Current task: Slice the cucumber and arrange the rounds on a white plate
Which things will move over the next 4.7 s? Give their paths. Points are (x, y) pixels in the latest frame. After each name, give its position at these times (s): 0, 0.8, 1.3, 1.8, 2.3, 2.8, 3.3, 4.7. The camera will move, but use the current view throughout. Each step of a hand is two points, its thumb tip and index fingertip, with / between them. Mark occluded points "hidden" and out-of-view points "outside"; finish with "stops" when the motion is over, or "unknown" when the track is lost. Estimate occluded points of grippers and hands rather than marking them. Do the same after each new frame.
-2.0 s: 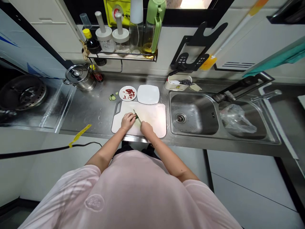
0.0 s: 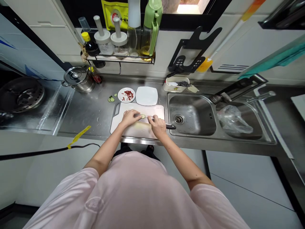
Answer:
kitchen knife with black handle: (149, 120) (147, 120) (148, 120) (147, 120) (144, 116) (139, 118) (138, 118) (139, 121)
round cucumber slice: (143, 116) (126, 107) (124, 106) stops
left hand: (142, 116)/(140, 114) (127, 107)/(125, 108) (123, 106)/(123, 105) (123, 106)/(122, 105) (130, 115)/(129, 114) (134, 119)/(135, 117) stops
right hand: (152, 122)/(149, 117) (157, 125)/(153, 119) (156, 125)/(153, 120) (154, 125)/(152, 120) (147, 122)/(146, 122) (142, 124)/(142, 124) (142, 124)/(142, 124) (144, 128)/(143, 128)

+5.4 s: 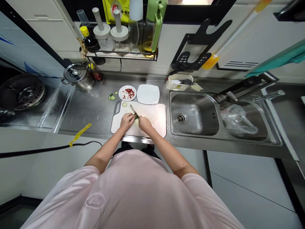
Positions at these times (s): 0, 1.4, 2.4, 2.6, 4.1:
kitchen knife with black handle: (136, 114) (136, 114) (137, 116) (139, 120) (139, 120)
right hand: (140, 120)/(139, 119) (141, 122)/(140, 121) (143, 125)/(141, 124) (144, 127)/(143, 127) (145, 127)/(142, 126)

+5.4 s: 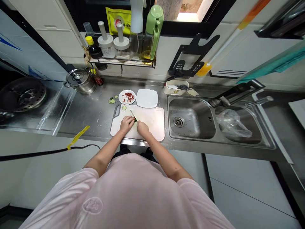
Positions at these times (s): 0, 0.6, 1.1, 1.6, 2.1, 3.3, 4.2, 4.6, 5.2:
kitchen knife with black handle: (135, 118) (136, 120) (136, 120) (139, 125) (135, 119) (140, 127) (148, 123) stops
right hand: (141, 127)/(139, 125) (141, 128)/(140, 127) (141, 128)/(139, 126) (145, 133)/(143, 132) (141, 127)/(139, 126) (147, 139)/(145, 137) (154, 128)/(153, 127) (154, 126)/(152, 121) (154, 125)/(149, 119)

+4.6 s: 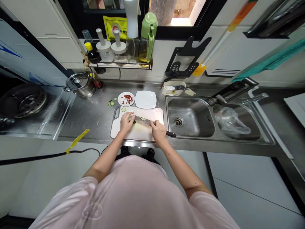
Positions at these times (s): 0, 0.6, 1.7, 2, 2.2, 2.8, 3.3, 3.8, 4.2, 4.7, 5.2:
kitchen knife with black handle: (147, 122) (148, 123) (149, 125) (150, 124) (150, 124) (150, 123) (149, 119) (142, 120) (140, 121) (137, 120) (136, 120)
round cucumber slice: (143, 119) (140, 118) (126, 110) stops
left hand: (134, 116)/(134, 113) (142, 121)/(140, 118) (125, 110)/(124, 108) (125, 110)/(124, 109) (127, 110)/(125, 110) (125, 110)/(124, 109) (127, 118)/(127, 117) (130, 121)/(130, 120) (132, 121)/(133, 120) stops
right hand: (153, 126)/(151, 122) (153, 125)/(148, 120) (157, 131)/(154, 125) (158, 130)/(155, 125) (157, 130)/(154, 125) (155, 129)/(154, 124) (152, 125)/(151, 127) (145, 125)/(145, 127) (144, 126)/(144, 127) (142, 127)/(142, 126) (142, 127)/(141, 127)

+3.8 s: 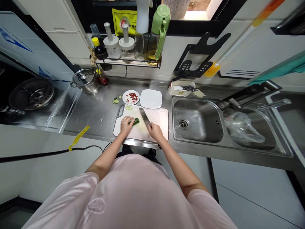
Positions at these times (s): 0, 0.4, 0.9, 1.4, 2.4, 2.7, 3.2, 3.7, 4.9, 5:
kitchen knife with black handle: (146, 120) (144, 121) (141, 120) (140, 120) (143, 125) (141, 122) (140, 121) (142, 123) (139, 119) (139, 120)
right hand: (148, 126)/(149, 128) (147, 127)/(147, 127) (145, 127)/(145, 127) (145, 127)/(145, 127) (148, 132)/(146, 131) (146, 129)/(145, 128) (146, 129)/(145, 129) (148, 131)/(145, 130) (145, 128)/(143, 126) (144, 128)/(143, 126)

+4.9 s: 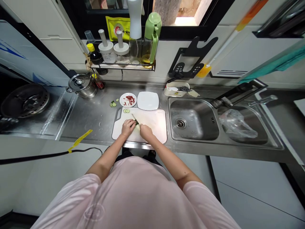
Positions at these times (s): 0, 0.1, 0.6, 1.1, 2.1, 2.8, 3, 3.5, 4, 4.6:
right hand: (143, 130)/(141, 128) (143, 130)/(141, 128) (146, 133)/(144, 133) (143, 130)/(141, 128) (145, 132)/(142, 131) (143, 131)/(141, 130) (143, 131)/(141, 129) (142, 130)/(140, 129) (146, 135)/(144, 134) (143, 131)/(141, 130)

